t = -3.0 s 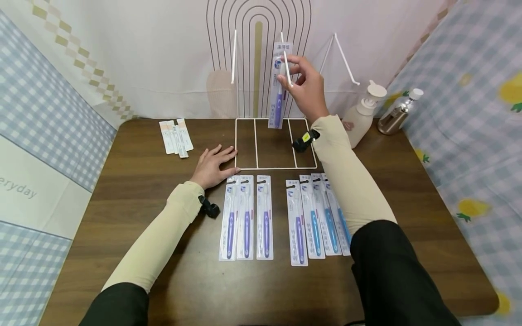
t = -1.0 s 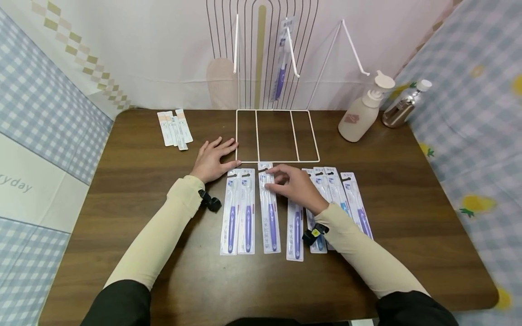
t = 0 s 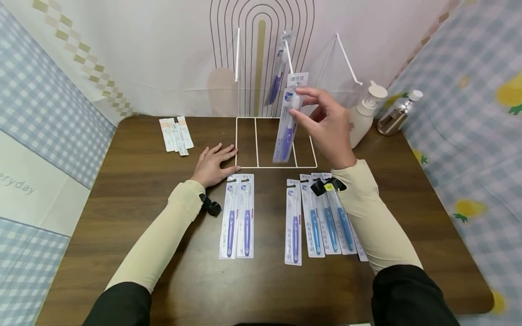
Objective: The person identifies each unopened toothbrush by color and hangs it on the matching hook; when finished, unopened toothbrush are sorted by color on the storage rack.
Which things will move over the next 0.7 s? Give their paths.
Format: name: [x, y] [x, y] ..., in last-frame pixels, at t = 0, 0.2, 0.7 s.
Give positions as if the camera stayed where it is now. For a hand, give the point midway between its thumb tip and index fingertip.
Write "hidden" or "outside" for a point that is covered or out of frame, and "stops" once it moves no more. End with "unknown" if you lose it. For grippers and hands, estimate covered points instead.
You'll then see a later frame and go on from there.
packaged purple toothbrush: [290, 119] [285, 117] [281, 84]
right hand: [295, 101] [292, 96] [286, 66]

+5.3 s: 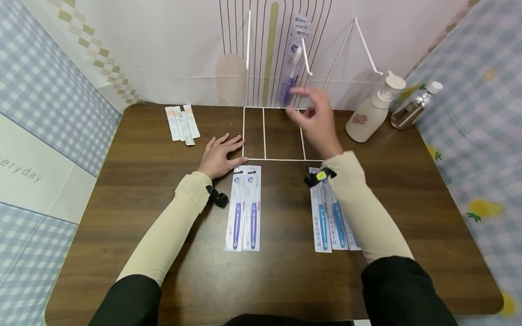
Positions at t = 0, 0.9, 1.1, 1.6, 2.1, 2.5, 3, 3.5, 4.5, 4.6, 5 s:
packaged purple toothbrush: [252, 207] [260, 212] [266, 216] [290, 178] [309, 119] [300, 110] [296, 83] [291, 76] stops
packaged purple toothbrush: [236, 207] [236, 207] [236, 207] [236, 207] [236, 207] [236, 207] [236, 207] [236, 207] [238, 210] [238, 212] [254, 195]
right hand: [290, 102] [256, 185] [260, 187] [290, 159] [315, 98] [307, 89] [302, 66] [298, 85] [242, 184] [242, 184] [252, 173]

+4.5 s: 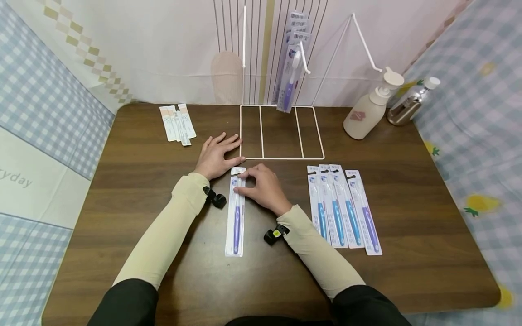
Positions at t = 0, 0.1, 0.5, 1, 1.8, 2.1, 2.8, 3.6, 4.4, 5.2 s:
packaged purple toothbrush: [236, 211] [236, 213] [252, 195] [299, 133] [303, 109] [295, 96] [291, 74] stops
packaged blue toothbrush: [319, 206] [319, 206] [319, 206] [319, 206] [319, 206] [319, 206] [319, 206] [319, 206] [324, 208] [368, 107]
right hand: [239, 184] [239, 184] [250, 173] [303, 117] [307, 91] [301, 78] [309, 72] [319, 178] [318, 180] [378, 86]

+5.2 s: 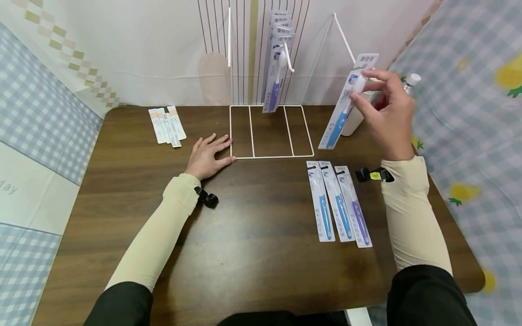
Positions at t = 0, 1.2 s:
packaged blue toothbrush: [347, 102] [325, 54]
right hand: [360, 84] [333, 39]

